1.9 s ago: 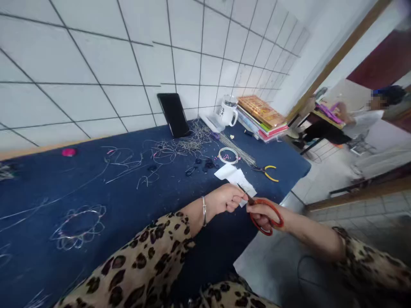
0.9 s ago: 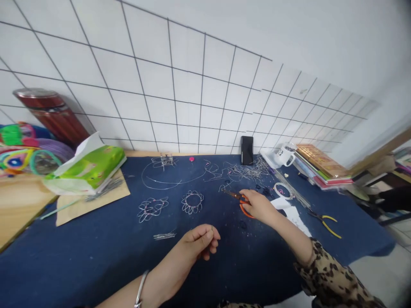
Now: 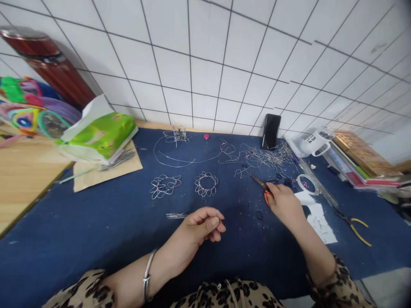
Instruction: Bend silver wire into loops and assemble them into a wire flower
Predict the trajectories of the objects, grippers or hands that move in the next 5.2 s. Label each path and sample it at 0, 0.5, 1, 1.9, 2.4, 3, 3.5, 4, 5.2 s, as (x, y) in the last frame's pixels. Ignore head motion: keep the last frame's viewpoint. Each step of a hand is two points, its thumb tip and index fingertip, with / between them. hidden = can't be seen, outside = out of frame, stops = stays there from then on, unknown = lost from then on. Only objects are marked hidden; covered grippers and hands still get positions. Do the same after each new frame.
left hand: (220, 219)/(222, 220) (230, 247)/(233, 251) (171, 213)/(175, 216) (158, 221)/(151, 231) (155, 218)/(153, 225) (164, 213)/(165, 216) (164, 211)/(162, 216) stops
right hand: (270, 194)/(268, 184) (265, 203)/(260, 193) (207, 218)/(206, 219) (191, 222)/(194, 227) (183, 225)/(183, 225) (192, 209)/(190, 212) (196, 205)/(196, 210) (193, 214)/(191, 220) (188, 219)/(183, 221)

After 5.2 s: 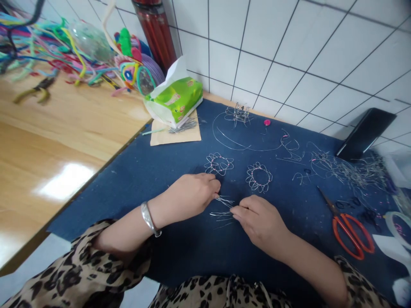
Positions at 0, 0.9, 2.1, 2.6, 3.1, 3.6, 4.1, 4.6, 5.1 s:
left hand: (217, 192)/(213, 195) (217, 193)/(213, 195) (222, 232)/(222, 202) (224, 204)/(220, 204) (221, 203)/(220, 203) (221, 206)/(221, 203) (221, 203)/(220, 206) (228, 209)/(228, 206) (218, 179)/(220, 179)
right hand: (241, 214)/(233, 213) (242, 213)/(232, 209) (225, 230)/(229, 199) (234, 209)/(231, 205) (236, 210)/(232, 207) (237, 212)/(238, 209) (236, 208)/(238, 211) (238, 210)/(238, 208) (267, 187)/(263, 182)

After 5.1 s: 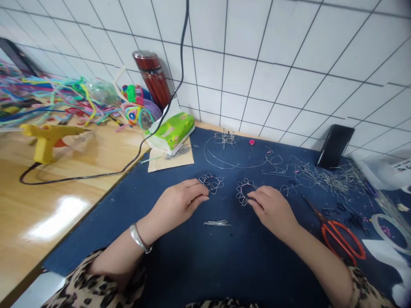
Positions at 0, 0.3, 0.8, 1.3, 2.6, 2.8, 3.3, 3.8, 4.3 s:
round wire flower with open center: (247, 192) (246, 192) (242, 176) stops
wire flower with wide petals: (211, 183) (212, 184) (207, 174) stops
single short silver wire: hidden hidden hidden hidden (234, 220) (230, 214) (235, 205) (240, 200) (237, 200)
left hand: (206, 197)/(209, 197) (204, 191)/(210, 189) (206, 182)/(208, 180) (222, 206)/(222, 209) (220, 224)/(215, 225) (223, 213)/(220, 215) (226, 204)/(232, 207) (232, 201)/(238, 204) (229, 201)/(236, 204)
right hand: (253, 201)/(249, 196) (249, 201)/(246, 201) (245, 183)/(243, 188) (243, 199)/(241, 201) (242, 220)/(248, 223) (240, 214)/(244, 218) (244, 206)/(241, 208) (248, 201)/(244, 204) (244, 202)/(242, 205)

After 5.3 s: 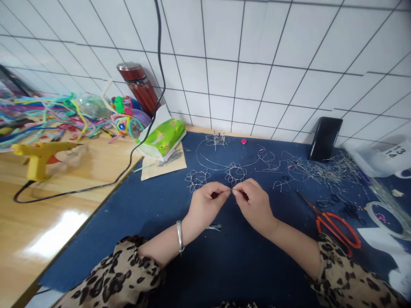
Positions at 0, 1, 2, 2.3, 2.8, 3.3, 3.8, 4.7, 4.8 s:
single short silver wire: (231, 190) (230, 197) (232, 198) (231, 197) stops
left hand: (227, 192)/(229, 192) (229, 198)/(230, 200) (231, 196)/(230, 202) (233, 201)/(232, 204) (230, 199)/(229, 202) stops
right hand: (238, 190)/(235, 193) (235, 198)/(234, 199) (234, 197)/(236, 197) (234, 196)/(236, 197) (234, 198)/(233, 200) (232, 201)/(233, 203) (231, 199)/(232, 202) stops

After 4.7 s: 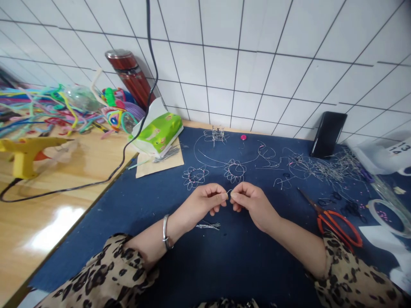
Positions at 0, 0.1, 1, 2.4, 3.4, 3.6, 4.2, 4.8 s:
left hand: (228, 194)/(227, 200) (227, 196)/(227, 201) (228, 198)/(226, 204) (227, 196)/(226, 200) (229, 197)/(228, 201) (229, 197)/(228, 202) (229, 197)/(227, 200) (233, 204)/(234, 210)

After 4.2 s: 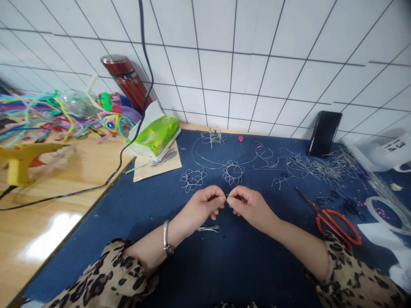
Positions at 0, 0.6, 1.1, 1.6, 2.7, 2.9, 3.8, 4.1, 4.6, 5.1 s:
left hand: (227, 198)/(225, 202) (231, 205)/(232, 211) (229, 207)/(232, 213) (231, 207)/(230, 216) (225, 196)/(225, 199) stops

